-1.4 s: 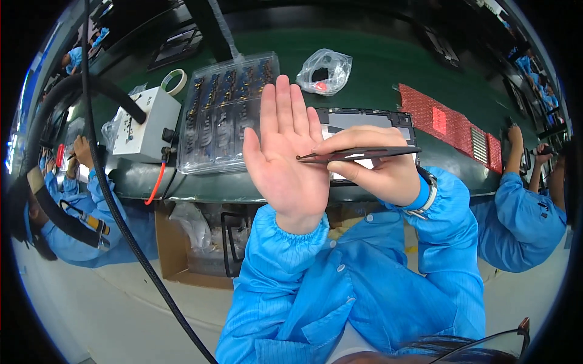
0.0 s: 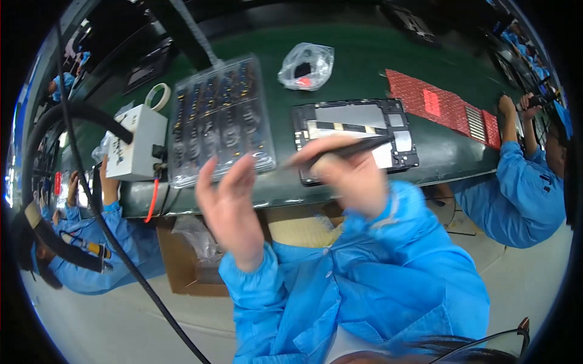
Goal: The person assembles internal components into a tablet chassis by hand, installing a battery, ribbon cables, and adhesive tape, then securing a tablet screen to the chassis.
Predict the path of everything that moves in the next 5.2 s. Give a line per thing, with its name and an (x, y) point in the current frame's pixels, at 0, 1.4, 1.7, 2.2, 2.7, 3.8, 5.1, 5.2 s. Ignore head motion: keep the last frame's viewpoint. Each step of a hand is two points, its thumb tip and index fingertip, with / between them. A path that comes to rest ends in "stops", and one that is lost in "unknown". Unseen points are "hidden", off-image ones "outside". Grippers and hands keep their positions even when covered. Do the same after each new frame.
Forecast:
black tweezers: (344, 151) (384, 100) (382, 101) (377, 98) (377, 96) (391, 92) (398, 132) (397, 133)
left hand: (226, 197)/(223, 160) (349, 121)/(349, 93) (347, 121)/(348, 93) (344, 118)/(345, 90) (343, 109)/(348, 87) (178, 95)/(179, 89) (355, 137)/(363, 126) (353, 136)/(361, 125)
right hand: (305, 165)/(291, 154) (372, 105)/(366, 99) (370, 106)/(365, 100) (367, 104)/(362, 98) (369, 101)/(364, 96) (377, 97)/(372, 93) (365, 145)/(356, 130) (364, 146)/(355, 131)

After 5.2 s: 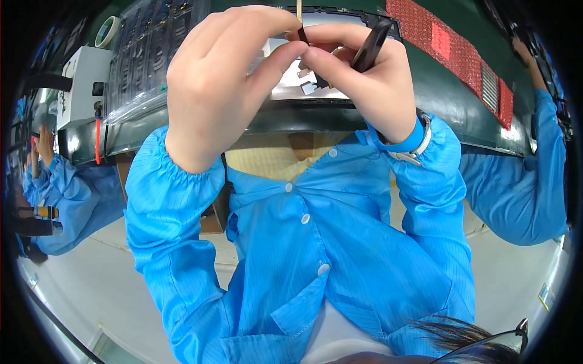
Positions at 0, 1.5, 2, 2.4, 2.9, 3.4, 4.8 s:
black tweezers: (370, 47) (389, 10) outside (374, 24) (373, 23) (424, 77) (463, 87)
black ribbon cable with small circuit board: (308, 60) (345, 28) (318, 16) (333, 16) (326, 9) (347, 6) (414, 59)
thin yellowish adhesive backing strip: (299, 11) (154, 198) hidden hidden hidden hidden hidden
left hand: (289, 44)/(300, 26) (147, 198)/(142, 196) (148, 182)/(147, 176) outside (300, 1)/outside (326, 10)/outside (197, 96)/(192, 68)
right hand: (308, 61)/(299, 38) (349, 32)/(320, 17) (321, 20)/(302, 13) (333, 24)/(320, 17) (338, 24)/(325, 9) (350, 32)/(356, 8) (411, 64)/(413, 51)

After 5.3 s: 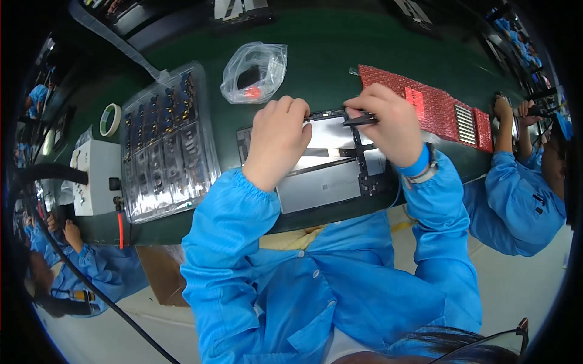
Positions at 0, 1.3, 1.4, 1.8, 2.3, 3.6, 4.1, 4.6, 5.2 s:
black tweezers: (361, 120) (400, 114) (402, 109) (403, 113) (391, 117) (374, 110) (400, 99) (329, 123) (334, 132)
black ribbon cable with small circuit board: hidden hidden hidden (373, 108) (372, 111) (367, 114) (358, 114) (315, 116) (319, 120)
left hand: (306, 127)/(302, 114) (299, 137)/(311, 112) (296, 139)/(312, 114) (292, 146)/(310, 124) (292, 146)/(308, 129) (313, 141)/(325, 133) (309, 147)/(313, 134) (301, 193)/(307, 162) (311, 234)/(326, 213)
right hand: (356, 114)/(351, 105) (378, 118)/(365, 96) (389, 112)/(380, 93) (376, 115)/(376, 106) (372, 122)/(373, 107) (367, 121)/(368, 108) (379, 100)/(378, 88) (342, 126)/(317, 110) (339, 126)/(313, 114)

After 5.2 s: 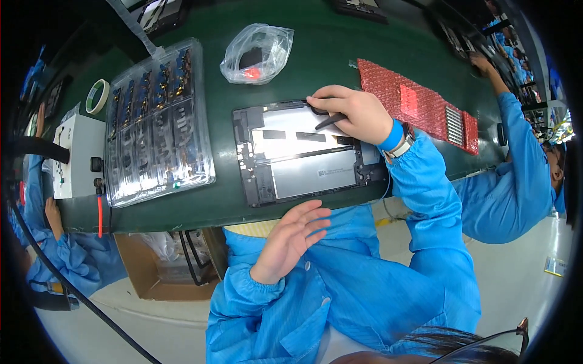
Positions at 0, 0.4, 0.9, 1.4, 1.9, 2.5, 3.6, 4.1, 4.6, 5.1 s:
black tweezers: (331, 120) (333, 110) (337, 94) (346, 94) (337, 108) (333, 108) (333, 99) (339, 112) (349, 103) (322, 117)
left hand: (304, 222)/(318, 202) (311, 231)/(323, 210) (288, 93)/(293, 85) (314, 113)/(309, 106) (311, 110)/(308, 109) (308, 114)/(306, 109) (293, 107)/(291, 98) (291, 107)/(291, 105) (295, 152)/(300, 135) (300, 212)/(315, 199)
right hand: (336, 115)/(311, 101) (335, 111)/(312, 95) (324, 103)/(321, 95) (325, 104)/(324, 98) (329, 111)/(326, 98) (325, 110)/(320, 102) (322, 104)/(315, 92) (326, 111)/(317, 100) (342, 105)/(321, 95) (332, 108)/(311, 101)

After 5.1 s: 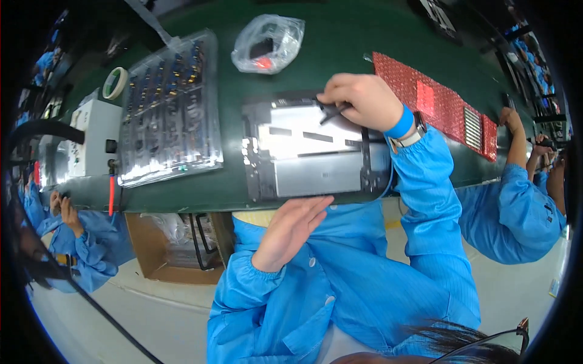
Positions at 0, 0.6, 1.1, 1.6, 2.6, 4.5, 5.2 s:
black tweezers: (335, 112) (425, 82) (462, 100) (433, 126) (394, 158) hidden (359, 112)
tablet chassis with screen: (316, 148) (386, 91) (382, 147) (360, 131) (317, 134) outside outside
tablet chassis with screen: hidden outside outside outside outside (196, 1) outside
left hand: (305, 205)/(323, 193) (375, 186)/(376, 145) (378, 202)/(414, 189) (373, 206)/(385, 184) (252, 188)/(241, 165) (199, 6)/(202, 2) outside
right hand: (346, 103)/(324, 95) (395, 75)/(383, 46) (431, 111)/(425, 83) (400, 82)/(377, 56) (386, 164)/(392, 151) (332, 100)/(327, 92) (355, 100)/(348, 80)

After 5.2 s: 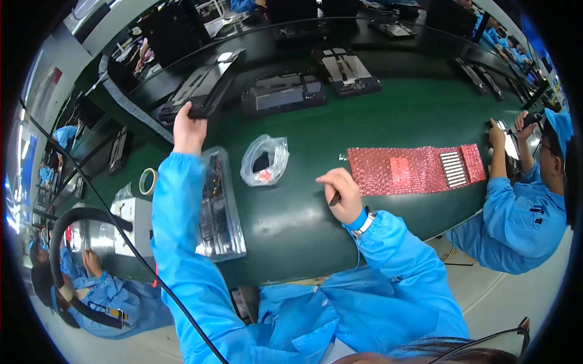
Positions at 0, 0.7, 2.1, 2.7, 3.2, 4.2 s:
black tweezers: (334, 198) (382, 209) (282, 154) (283, 151) (299, 226) (165, 302)
tablet chassis with screen: (202, 86) (310, 234) (298, 230) stops
left hand: (188, 101)/(193, 98) (265, 259)/(250, 236) (285, 198)/(275, 186) (276, 195)/(265, 179) (229, 218)/(250, 185) (157, 310)/(146, 296)
right hand: (331, 189)/(320, 178) (363, 218)/(364, 197) (272, 164)/(269, 158) (271, 162)/(269, 155) (283, 240)/(274, 224) (161, 315)/(157, 312)

